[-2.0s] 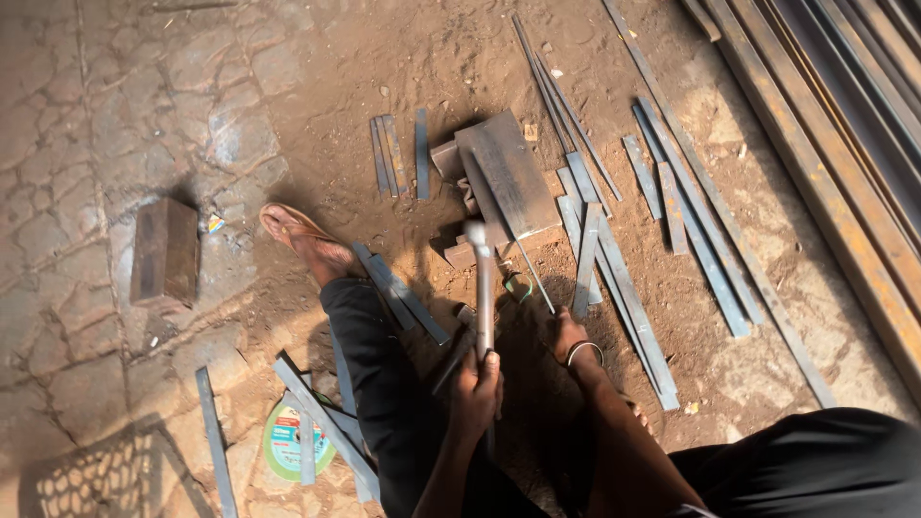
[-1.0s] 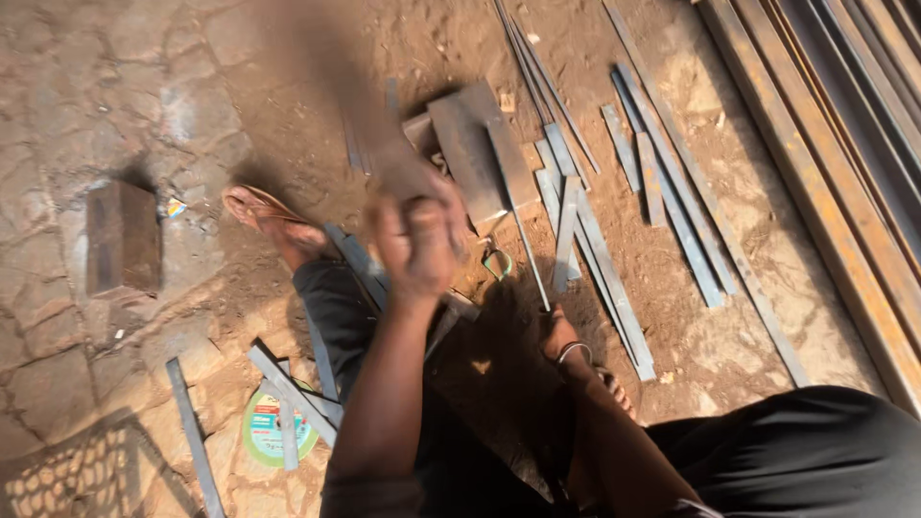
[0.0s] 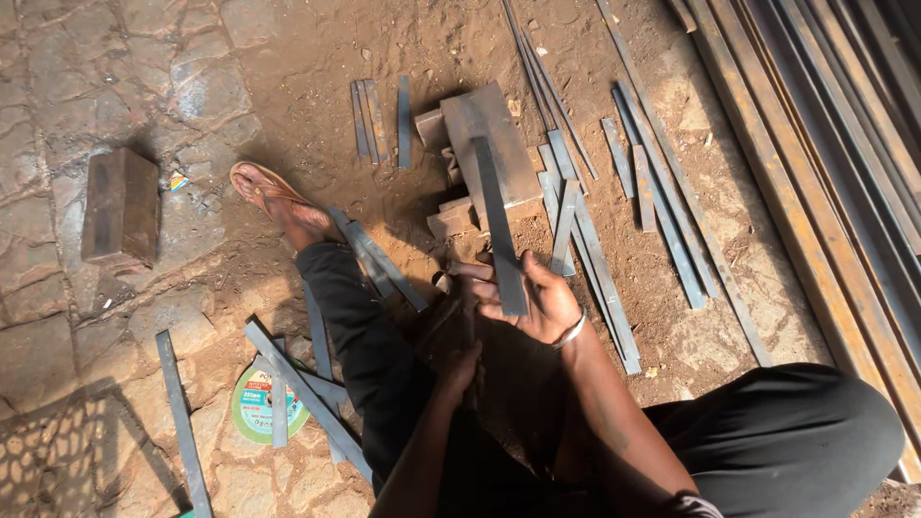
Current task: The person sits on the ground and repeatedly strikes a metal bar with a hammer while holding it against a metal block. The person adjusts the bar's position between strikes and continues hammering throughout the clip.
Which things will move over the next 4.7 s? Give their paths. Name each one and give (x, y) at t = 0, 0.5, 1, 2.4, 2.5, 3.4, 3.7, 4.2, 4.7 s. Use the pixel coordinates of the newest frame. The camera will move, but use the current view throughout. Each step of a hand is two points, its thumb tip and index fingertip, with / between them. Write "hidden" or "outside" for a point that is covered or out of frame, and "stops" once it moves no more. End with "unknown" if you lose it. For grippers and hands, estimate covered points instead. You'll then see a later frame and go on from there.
long-handled hammer: (469, 328) (474, 351) (329, 206) (462, 325) (463, 325) (447, 256) (312, 322) (424, 112) (464, 205)
flat grey metal bar: (495, 216) (485, 212) (496, 191) (484, 183) (485, 184) (491, 175) (494, 173) (487, 179) (491, 183)
left hand: (481, 346)/(483, 367) (481, 342)/(481, 361) (409, 322)/(431, 292) (473, 337)/(476, 357) (473, 336)/(476, 357) (467, 330)/(473, 330) (413, 297)/(406, 254) (469, 229)/(468, 229) (469, 251)/(454, 261)
right hand: (533, 255)/(486, 262) (524, 249)/(470, 259) (520, 291)/(530, 281) (524, 221)/(459, 228) (521, 223)/(459, 230) (529, 274)/(533, 269) (540, 273)/(543, 266) (524, 275)/(533, 269) (530, 287)/(535, 280)

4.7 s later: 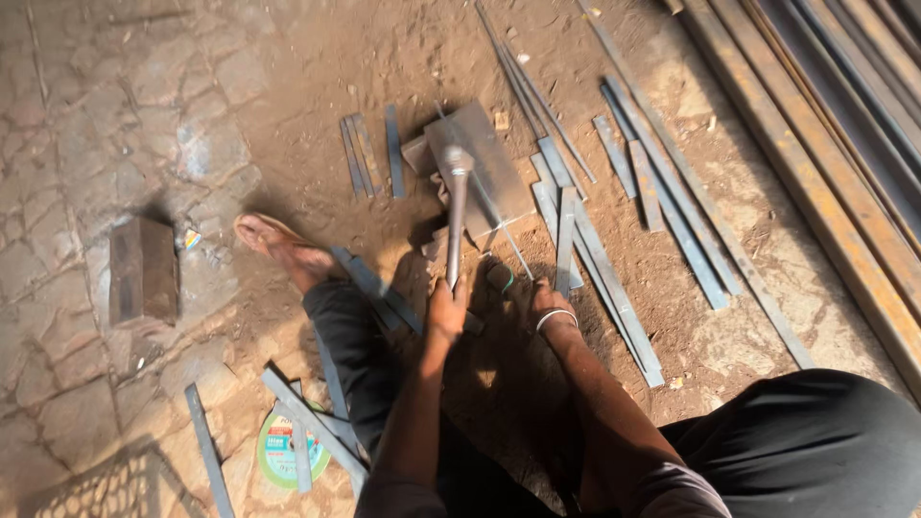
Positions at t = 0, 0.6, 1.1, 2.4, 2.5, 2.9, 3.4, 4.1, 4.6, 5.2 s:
long-handled hammer: (456, 223) (475, 344) (472, 342) (456, 183) (423, 192) (420, 185) (418, 177) (184, 271) (187, 136) (432, 192)
flat grey metal bar: (486, 194) (463, 208) (440, 208) (504, 251) (500, 260) (498, 240) (492, 249) (497, 253) (497, 255) (504, 260)
left hand: (465, 271)/(452, 282) (493, 370)/(490, 388) (492, 371)/(489, 388) (452, 219)/(453, 225) (448, 238)/(451, 244) (182, 229)/(197, 206) (432, 214)/(440, 236) (397, 189)/(391, 184) (298, 208)/(323, 194) (446, 232)/(452, 241)
right hand: (536, 298)/(541, 290) (492, 252)/(453, 264) (474, 229)/(423, 250) (516, 374)/(538, 359) (515, 375)/(536, 355) (530, 345)/(535, 377) (530, 338)/(536, 371) (534, 390)/(535, 369) (514, 389)/(529, 365) (524, 353)/(538, 380)

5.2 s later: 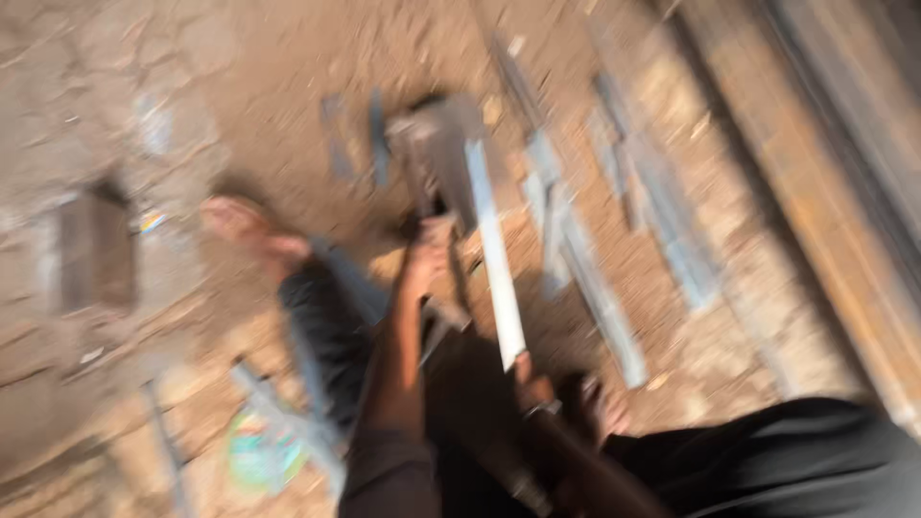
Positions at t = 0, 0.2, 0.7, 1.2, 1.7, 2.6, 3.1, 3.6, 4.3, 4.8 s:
long-handled hammer: (423, 184) (373, 222) (463, 368) (465, 361) (461, 356) (114, 283) (444, 288) (489, 356) (489, 363) (470, 339)
flat grey metal bar: (494, 256) (487, 236) (477, 262) (452, 223) (458, 230) (490, 220) (520, 207) (481, 221) (463, 215) (483, 231)
left hand: (437, 228)/(443, 237) (414, 279)/(425, 276) (471, 386)/(473, 404) (473, 380)/(475, 398) (465, 368)/(472, 378) (337, 144)/(392, 117) (462, 334)/(463, 333) (496, 374)/(495, 387) (498, 377)/(495, 391) (481, 363)/(475, 369)
right hand: (513, 353)/(524, 379) (517, 329)/(530, 359) (503, 341)/(483, 339) (480, 280)/(424, 275) (505, 273)/(461, 277) (523, 341)/(534, 319) (544, 305)/(548, 300) (519, 316)/(505, 313) (494, 276)/(441, 277) (507, 283)/(487, 286)

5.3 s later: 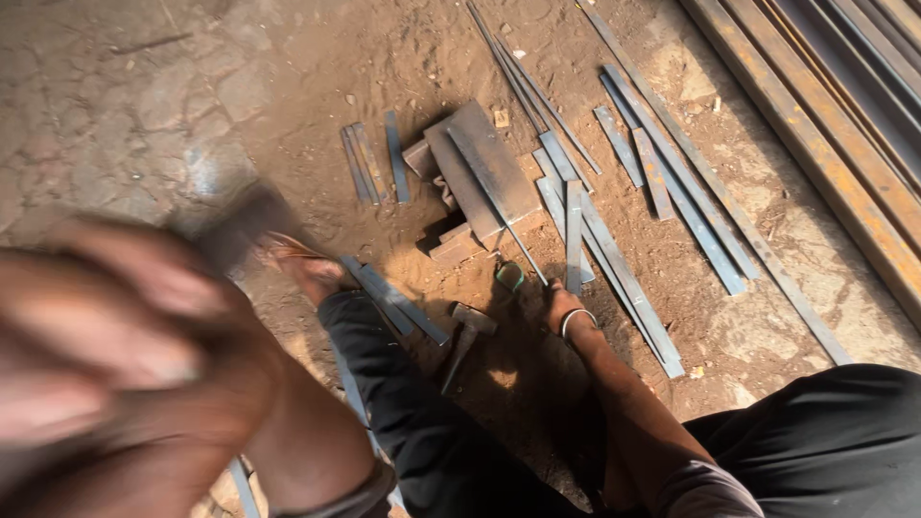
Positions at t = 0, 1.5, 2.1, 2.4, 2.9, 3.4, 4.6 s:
long-handled hammer: hidden (504, 355) (293, 301) (371, 284) (441, 268) (523, 366) (530, 375)
flat grey metal bar: (497, 207) (479, 216) (485, 205) (482, 211) (483, 212) (473, 244) (473, 233)
left hand: (221, 297)/(230, 252) (512, 366)/(516, 388) (391, 390)/(402, 392) (361, 276)/(361, 271) (463, 320)/(464, 328) (532, 376)/(523, 388) (539, 381)/(532, 391)
right hand: (554, 310)/(553, 288) (513, 249)/(464, 251) (535, 304)/(538, 286) (542, 315)/(541, 287) (526, 306)/(523, 300) (513, 283)/(465, 287) (501, 267)/(485, 278)

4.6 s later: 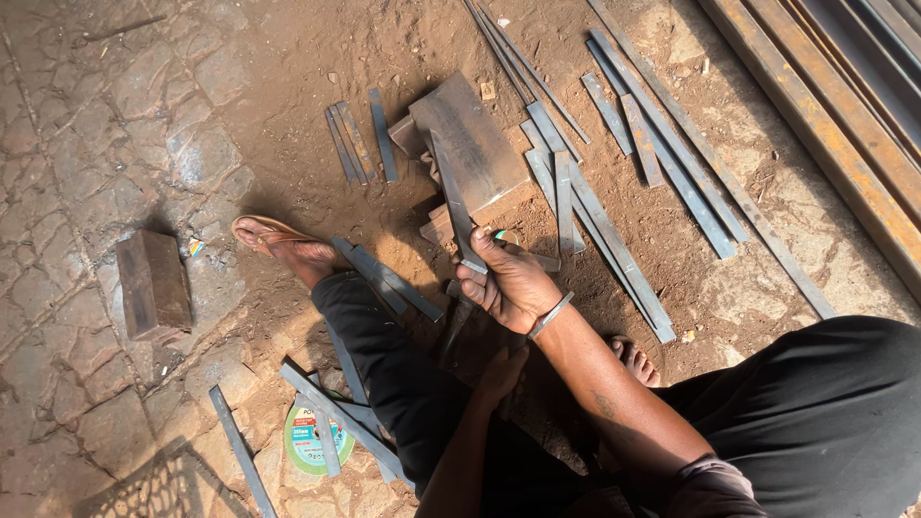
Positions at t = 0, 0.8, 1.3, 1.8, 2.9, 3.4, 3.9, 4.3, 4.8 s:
long-handled hammer: (520, 342) (519, 343) (515, 331) (510, 330) (456, 208) (448, 176) (486, 335) (494, 329) (495, 333)
flat grey metal bar: (453, 199) (453, 214) (461, 201) (471, 205) (476, 181) (485, 189) (468, 201) (444, 172) (439, 170)
left hand: (528, 348)/(522, 359) (528, 347)/(524, 361) (523, 352)/(510, 355) (517, 350)/(515, 360) (473, 252)/(465, 261) (464, 226)/(451, 223) (498, 357)/(504, 375) (502, 360)/(505, 377) (508, 358)/(508, 374)
right hand: (481, 232)/(467, 244) (477, 237)/(467, 251) (509, 247)/(505, 248) (552, 280)/(556, 280) (534, 278)/(538, 277) (535, 281)/(538, 282) (506, 277)/(499, 288) (467, 211)/(456, 229) (463, 203)/(450, 220)

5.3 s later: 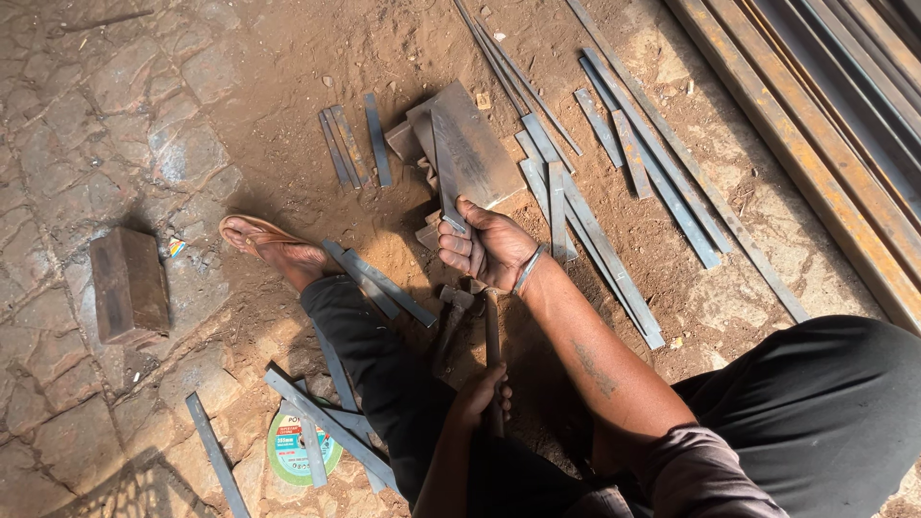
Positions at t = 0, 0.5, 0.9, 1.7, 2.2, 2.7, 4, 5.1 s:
long-handled hammer: (492, 338) (486, 338) (447, 286) (452, 129) (430, 181) (466, 336) (477, 329) (475, 333)
flat grey metal bar: (446, 170) (459, 189) (461, 175) (458, 175) (463, 177) (469, 186) (434, 178) (432, 183)
left hand: (505, 361)/(504, 380) (496, 364)/(498, 383) (484, 370)/(481, 358) (464, 238)/(449, 238) (452, 218)/(435, 209) (486, 364)/(488, 376) stops
right hand: (466, 198)/(454, 212) (484, 252)/(485, 258) (521, 248)/(521, 244) (515, 249)/(519, 242) (520, 248)/(523, 252) (508, 278)/(502, 273) (454, 219)/(443, 232) (456, 216)/(435, 222)

